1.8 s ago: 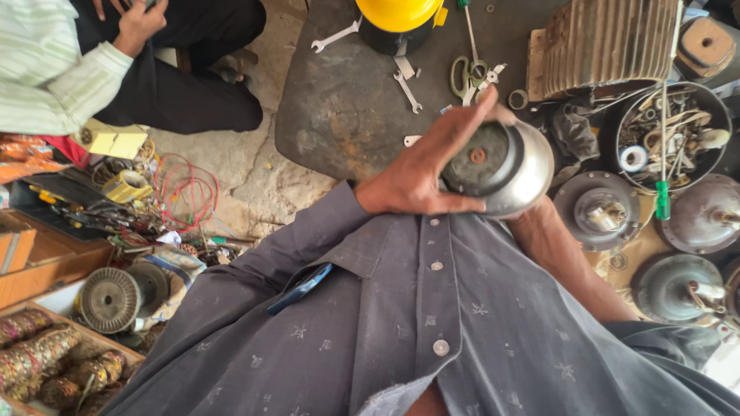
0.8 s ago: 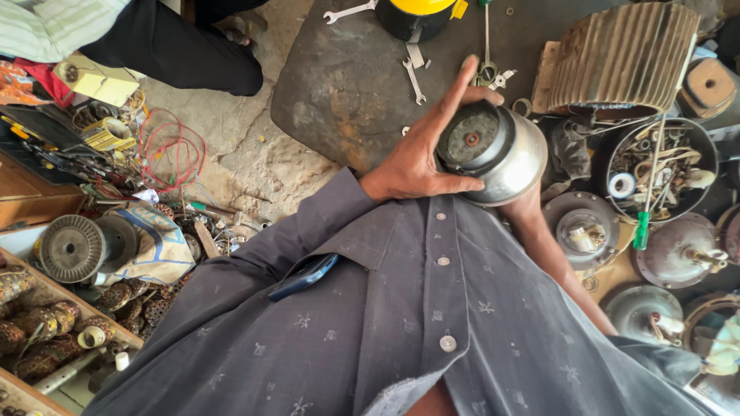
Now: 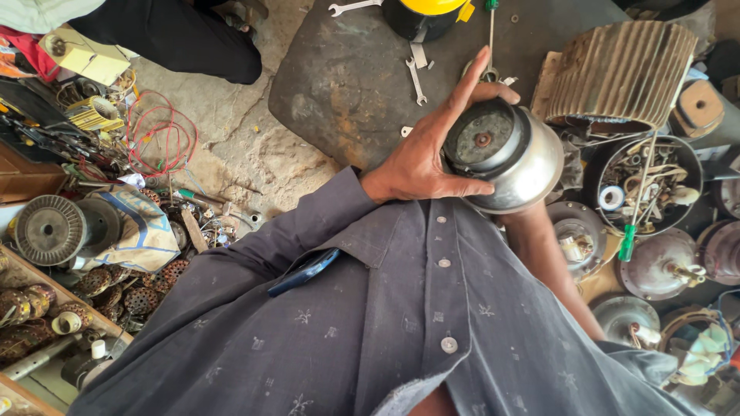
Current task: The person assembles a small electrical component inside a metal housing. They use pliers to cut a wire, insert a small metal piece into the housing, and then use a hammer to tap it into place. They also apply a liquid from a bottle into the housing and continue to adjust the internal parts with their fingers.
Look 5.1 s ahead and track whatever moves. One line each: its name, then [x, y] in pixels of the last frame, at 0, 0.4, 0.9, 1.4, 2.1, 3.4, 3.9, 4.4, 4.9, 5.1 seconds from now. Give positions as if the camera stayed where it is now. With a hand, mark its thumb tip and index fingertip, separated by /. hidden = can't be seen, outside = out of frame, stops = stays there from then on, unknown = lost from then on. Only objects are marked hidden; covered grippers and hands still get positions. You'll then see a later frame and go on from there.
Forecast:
steel mixer jar with black base: [506, 154] [508, 153] [509, 154] [459, 127] [432, 113] [428, 119] [470, 117] [493, 132] [399, 121] [388, 126]
left hand: [493, 198]/[476, 59] [496, 192]/[474, 54] [492, 200]/[474, 58] [440, 110]/[426, 31] [398, 68]/[421, 70] [401, 80]/[395, 66] [461, 101]/outside [494, 139]/[445, 9] [405, 110]/[353, 39] [400, 126]/[360, 65]
right hand: [486, 160]/[493, 115] [477, 158]/[491, 111] [470, 173]/[492, 125] [444, 147]/[448, 123] [436, 134]/[449, 101] [420, 136]/[425, 113] [438, 126]/[443, 102] [471, 111]/[460, 86] [497, 167]/[507, 158] [494, 189]/[509, 175]

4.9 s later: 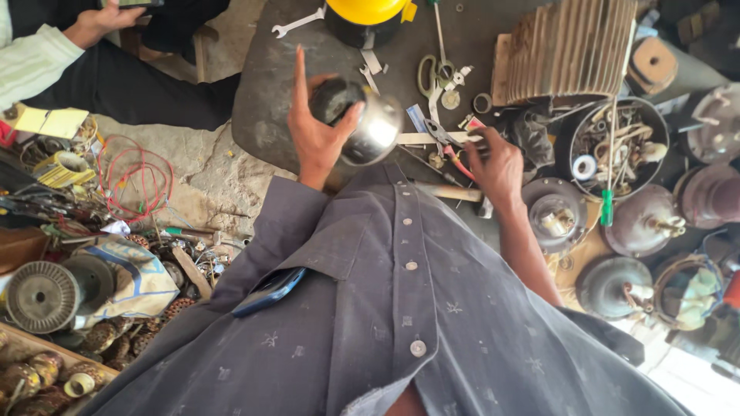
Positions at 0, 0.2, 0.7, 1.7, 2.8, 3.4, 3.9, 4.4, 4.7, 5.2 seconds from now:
red-handled pliers: [451, 148] [451, 148] [455, 144] [427, 80] [381, 109] [375, 104] [376, 97] [447, 85] [441, 126] [458, 133]
left hand: [362, 106]/[296, 46] [364, 122]/[310, 69] [367, 142]/[325, 89] [383, 129]/[341, 78] [387, 132]/[345, 78] [388, 130]/[343, 76] [384, 129]/[340, 75] [382, 131]/[341, 78] [338, 90]/[319, 74] [317, 87]/[343, 83]
right hand: [467, 145]/[475, 134] [471, 166]/[483, 149] [461, 159]/[470, 127] [418, 81]/[427, 60] [379, 107]/[380, 91] [374, 106]/[372, 91] [376, 100]/[375, 82] [441, 84]/[451, 61] [443, 135]/[452, 114] [353, 124]/[365, 92]

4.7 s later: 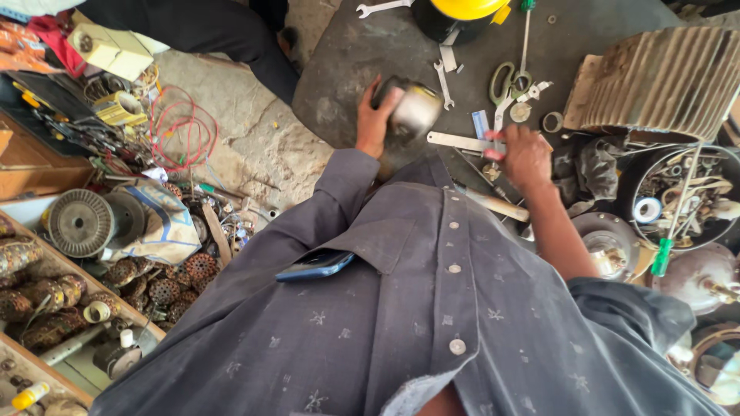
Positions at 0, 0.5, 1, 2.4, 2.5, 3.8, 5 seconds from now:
steel mixer jar with black base: [409, 106] [410, 107] [409, 110] [383, 133] [383, 132] [407, 118] [450, 91]
red-handled pliers: [495, 143] [527, 160] stops
T-handle socket wrench: [481, 174] [481, 174] [481, 174] [481, 174] [481, 174] [455, 143] [500, 128]
small metal mixer blade: hidden [416, 108] hidden [529, 175] hidden hidden hidden
left hand: [400, 88]/[383, 68] [381, 81]/[405, 82] [382, 83]/[398, 82] [348, 108]/[383, 110] [349, 109]/[385, 110] [374, 86]/[406, 96] [435, 96]/[394, 16]
right hand: [491, 152]/[505, 133] [407, 124]/[426, 95] [404, 117]/[417, 108] [514, 176]/[523, 169] [504, 203]/[515, 192] [463, 157]/[465, 143] [497, 127]/[494, 119]

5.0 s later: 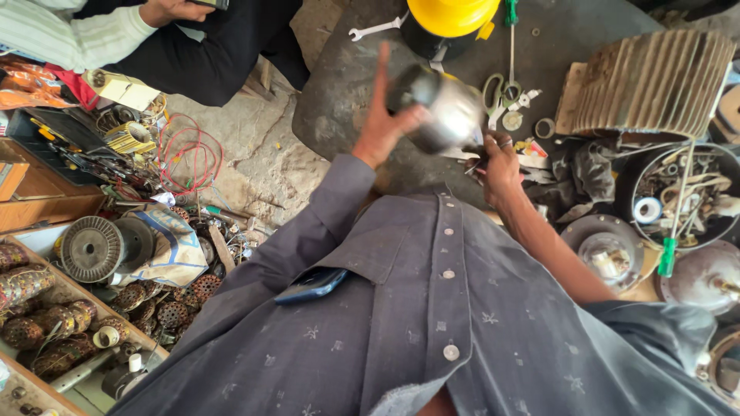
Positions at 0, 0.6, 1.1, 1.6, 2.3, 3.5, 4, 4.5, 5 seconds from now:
steel mixer jar with black base: [437, 110] [482, 122] [417, 112] [403, 84] [445, 105] [466, 120] [473, 117] [476, 109] [479, 106]
T-handle socket wrench: [490, 141] [477, 146] [463, 152] [482, 186] [457, 203] stops
left hand: [423, 116]/[382, 46] [477, 125]/[439, 43] [390, 74]/[409, 78] [367, 55]/[396, 58] [405, 75]/[443, 88] [432, 90]/[461, 109] [437, 87]/[468, 105] [437, 86]/[474, 104] [438, 93]/[474, 111]
right hand: [488, 140]/[485, 132] [496, 140]/[502, 129] [463, 159]/[464, 134] [501, 221]/[496, 207] [488, 170]/[490, 161] [455, 136]/[460, 127] [458, 126]/[477, 115] [499, 119]/[496, 112] [531, 134]/[530, 125]

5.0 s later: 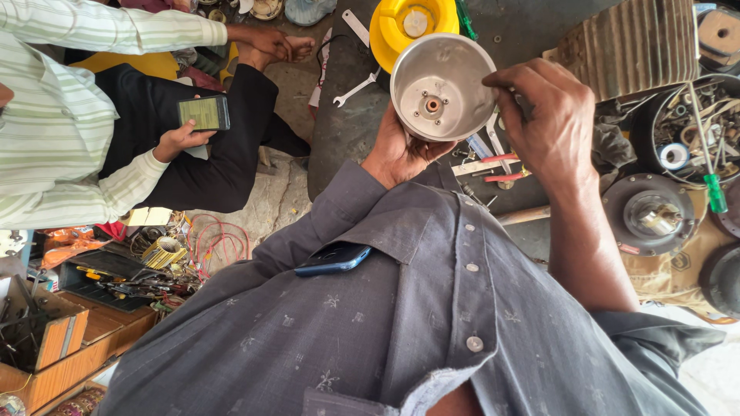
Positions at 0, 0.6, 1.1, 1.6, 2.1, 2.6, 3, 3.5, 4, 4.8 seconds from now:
steel mixer jar with black base: [443, 88] [439, 98] [376, 133] [392, 152] [406, 159] [414, 161] [408, 166] stops
left hand: [398, 90]/[440, 94] [395, 89]/[437, 93] [336, 128]/[365, 134] [362, 135]/[386, 146] [383, 134]/[398, 141] [417, 166]/[398, 121] [409, 162]/[404, 119] [523, 206]/[537, 192] [533, 328]/[539, 315] [596, 360]/[590, 341]
right hand: [502, 91]/[496, 83] [473, 92]/[468, 81] [495, 189]/[493, 173] [460, 151]/[454, 131] [513, 197]/[515, 188] [546, 222]/[549, 212] [517, 367]/[521, 368] [455, 391]/[453, 389] outside outside

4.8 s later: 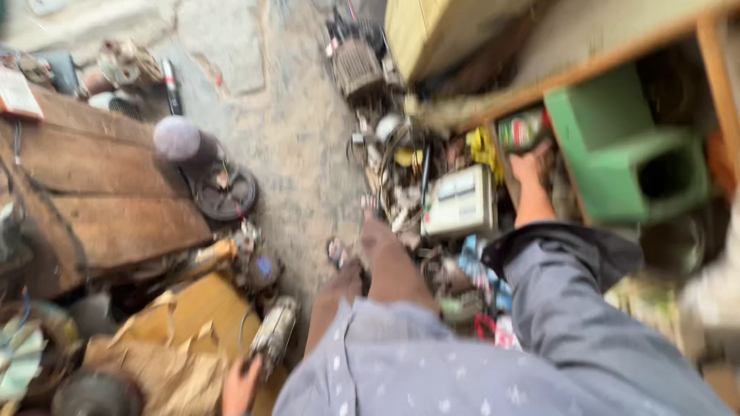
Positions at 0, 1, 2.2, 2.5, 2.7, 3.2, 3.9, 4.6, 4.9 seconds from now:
grey plastic oil bottle: [521, 129] [409, 174] outside outside outside outside outside outside outside
red bottle cap: [547, 118] [420, 165] outside outside outside outside outside hidden hidden
left hand: [263, 349]/[257, 343] [323, 286]/[303, 274] outside outside outside outside outside outside outside
right hand: [504, 145]/[548, 131] [411, 189]/[421, 162] outside outside outside outside outside outside outside

